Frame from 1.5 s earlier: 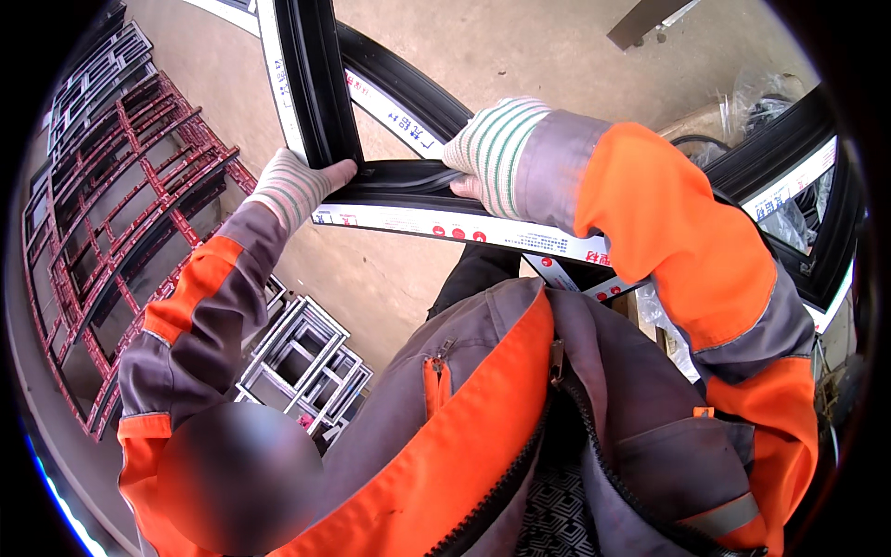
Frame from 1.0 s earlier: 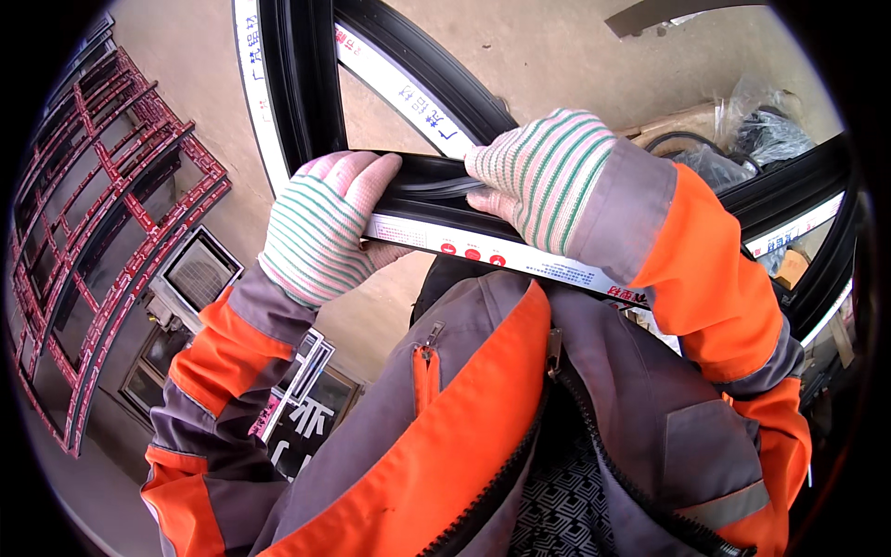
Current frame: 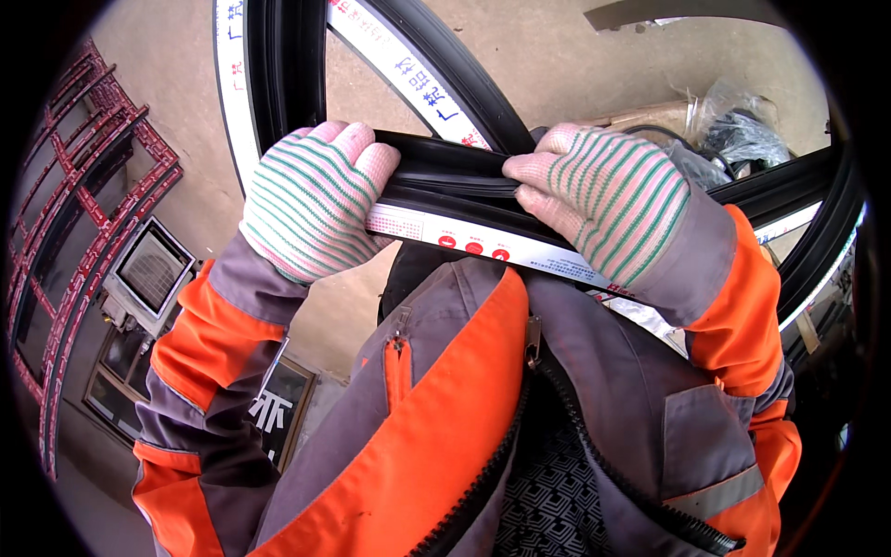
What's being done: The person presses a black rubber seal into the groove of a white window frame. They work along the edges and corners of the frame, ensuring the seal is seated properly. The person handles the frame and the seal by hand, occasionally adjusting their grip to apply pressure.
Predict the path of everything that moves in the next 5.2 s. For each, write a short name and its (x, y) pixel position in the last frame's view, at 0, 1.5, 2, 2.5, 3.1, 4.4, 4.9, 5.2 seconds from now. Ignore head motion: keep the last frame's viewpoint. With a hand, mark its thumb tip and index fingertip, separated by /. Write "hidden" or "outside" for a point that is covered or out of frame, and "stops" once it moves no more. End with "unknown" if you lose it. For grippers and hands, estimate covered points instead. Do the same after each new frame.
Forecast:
black rubber seal strip: (466, 185) (498, 197) (491, 199) (497, 194) (503, 191) (503, 202) stops
right hand: (527, 199)/(532, 186) (576, 221)/(590, 216) (580, 222)/(591, 215) (593, 212)/(604, 206) (589, 212)/(602, 210) (591, 232)/(596, 216) stops

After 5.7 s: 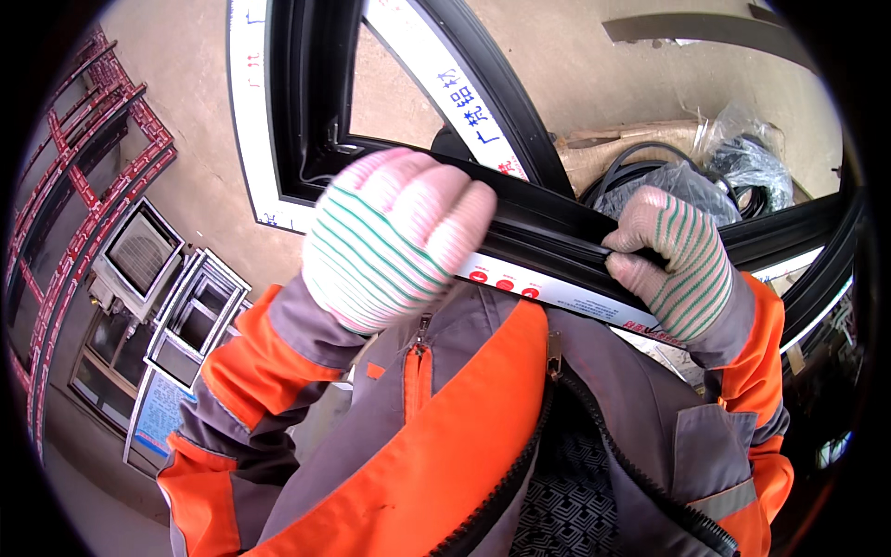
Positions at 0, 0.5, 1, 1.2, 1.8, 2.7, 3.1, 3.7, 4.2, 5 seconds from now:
small black window frame with white film: (571, 295) (415, 235) (411, 235) (410, 237) (411, 237) (523, 288) (523, 289) (530, 288) (533, 288) (534, 278)
black rubber seal strip: (550, 235) (444, 199) (442, 199) (443, 199) (437, 200) (456, 220) (451, 220) (444, 212) (435, 206) (424, 193)
left hand: (464, 243)/(488, 194) (560, 264)/(598, 246) (564, 260)/(599, 242) (560, 264)/(596, 246) (560, 265)/(596, 250) (382, 234)/(398, 161) (384, 228)/(388, 169) (387, 225)/(380, 169) (358, 206)/(351, 163) (331, 202)/(332, 154)
right hand: (613, 262)/(623, 254) (554, 242)/(553, 217) (536, 234)/(537, 210) (532, 235)/(533, 212) (533, 238)/(535, 217) (505, 236)/(516, 224) (500, 235)/(512, 226) (498, 224)/(515, 218) (497, 222)/(514, 216) (496, 213)/(515, 202)

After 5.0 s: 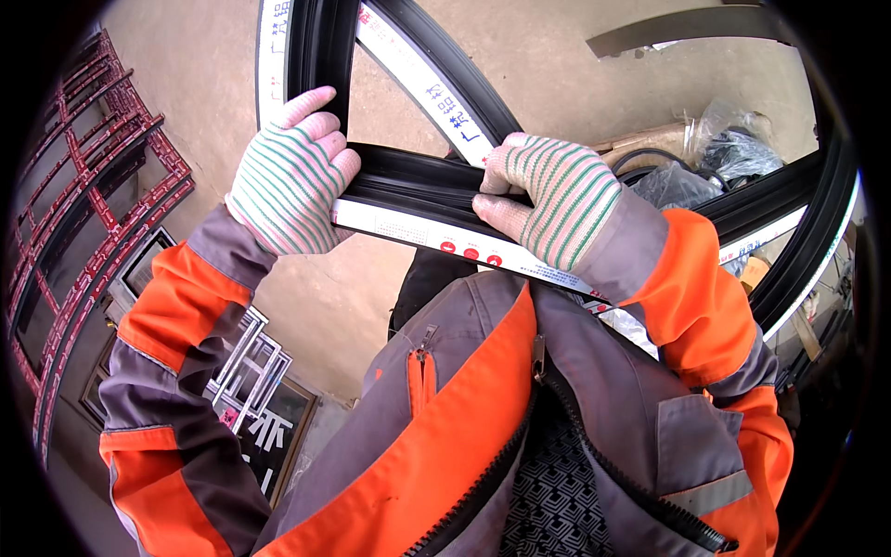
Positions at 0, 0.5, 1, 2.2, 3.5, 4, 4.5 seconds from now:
small black window frame with white film: (526, 260) (407, 218) (336, 200) outside (507, 192) (371, 207) (547, 267)
black rubber seal strip: (425, 192) (398, 180) (670, 246) (645, 246) (648, 235) (658, 249) (518, 200)
left hand: (346, 206)/(347, 163) (339, 192)/(306, 88) (324, 72)/(355, 77) (376, 86)/(382, 80) (343, 76)/(370, 81) (329, 72)/(355, 76) (304, 72)/(336, 79)
right hand: (486, 204)/(502, 194) (422, 212)/(453, 172) (351, 233)/(394, 177) (371, 205)/(376, 181) (366, 227)/(390, 182) (381, 209)/(397, 170) (583, 209)/(583, 204)

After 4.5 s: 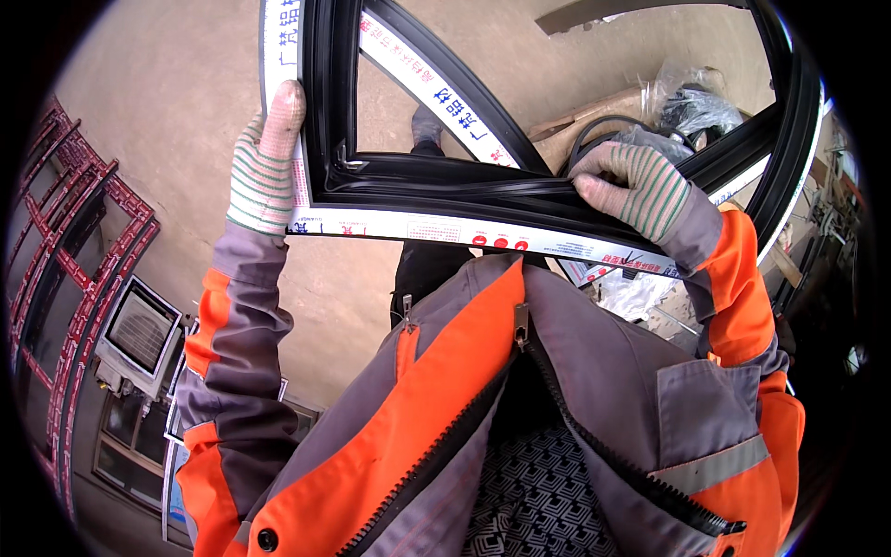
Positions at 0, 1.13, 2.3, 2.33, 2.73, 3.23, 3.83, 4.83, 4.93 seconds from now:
small black window frame with white film: (557, 244) (554, 243) (486, 233) (486, 233) (506, 235) (529, 238) (544, 239) (564, 240) (570, 239)
black rubber seal strip: (515, 187) (497, 193) (386, 196) (386, 197) (387, 189) (484, 189) (499, 196) (533, 181) (551, 181)
left hand: (293, 87)/(319, 92) (280, 81)/(314, 91) (315, 74)/(339, 76) (314, 74)/(338, 78) (306, 74)/(335, 83) (304, 69)/(334, 81) (302, 76)/(329, 78) (284, 80)/(291, 86) (281, 78)/(275, 85)
right hand: (577, 187)/(573, 182) (573, 208)/(587, 198) (355, 182)/(368, 166) (354, 182)/(368, 165) (348, 182)/(363, 166) (359, 178)/(370, 164) (359, 176)/(372, 165) (607, 186)/(603, 181) (631, 175)/(623, 186)

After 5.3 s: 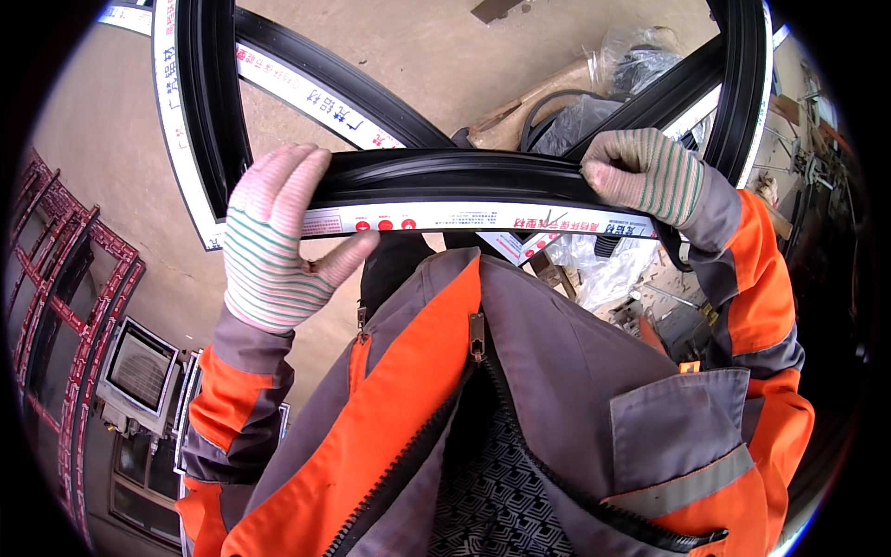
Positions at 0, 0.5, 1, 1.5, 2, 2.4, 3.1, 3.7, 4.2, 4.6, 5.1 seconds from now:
small black window frame with white film: (501, 216) (546, 215) (528, 193) (508, 180) (537, 199) (528, 200) (420, 184) (430, 188) (432, 205) (437, 220) (437, 223)
black rubber seal strip: (466, 167) (537, 222) (578, 262) (648, 166) (566, 169) (537, 165) (446, 157) (436, 149) (364, 132) (365, 138) (367, 143)
left hand: (350, 228)/(324, 145) (340, 219)/(347, 149) (329, 206)/(339, 145) (322, 197)/(330, 143) (333, 204)/(333, 154) (346, 203)/(343, 158) (243, 142)/(256, 90) (275, 147)/(278, 92) (282, 165)/(280, 103) (294, 167)/(290, 100) (295, 177)/(290, 103)
right hand: (584, 171)/(595, 188) (635, 287)/(628, 289) (666, 344)/(665, 331) (738, 228)/(749, 213) (685, 205)/(678, 186) (649, 207)/(651, 193) (550, 231)/(558, 231) (547, 202)/(538, 180) (436, 170)/(407, 145) stops

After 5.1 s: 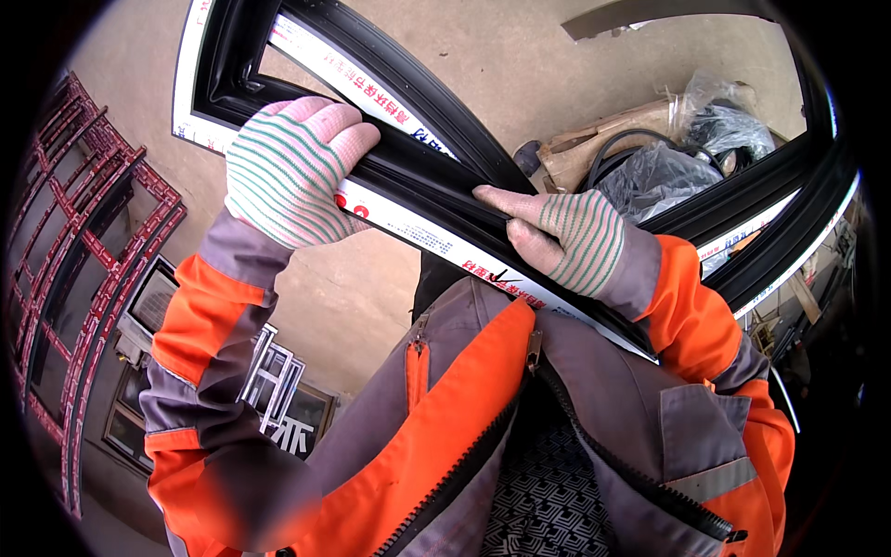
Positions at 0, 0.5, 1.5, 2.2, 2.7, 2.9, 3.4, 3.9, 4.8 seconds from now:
black rubber seal strip: (445, 182) (445, 189) (445, 193) (446, 190) (444, 190) (447, 189) (452, 194) (478, 206) (440, 182)
left hand: (369, 198)/(374, 128) (363, 203)/(372, 130) (363, 196)/(371, 127) (379, 192)/(394, 137) (376, 193)/(390, 142) (377, 191)/(388, 142) (400, 195)/(412, 154) (423, 205)/(434, 176) (363, 181)/(359, 127)

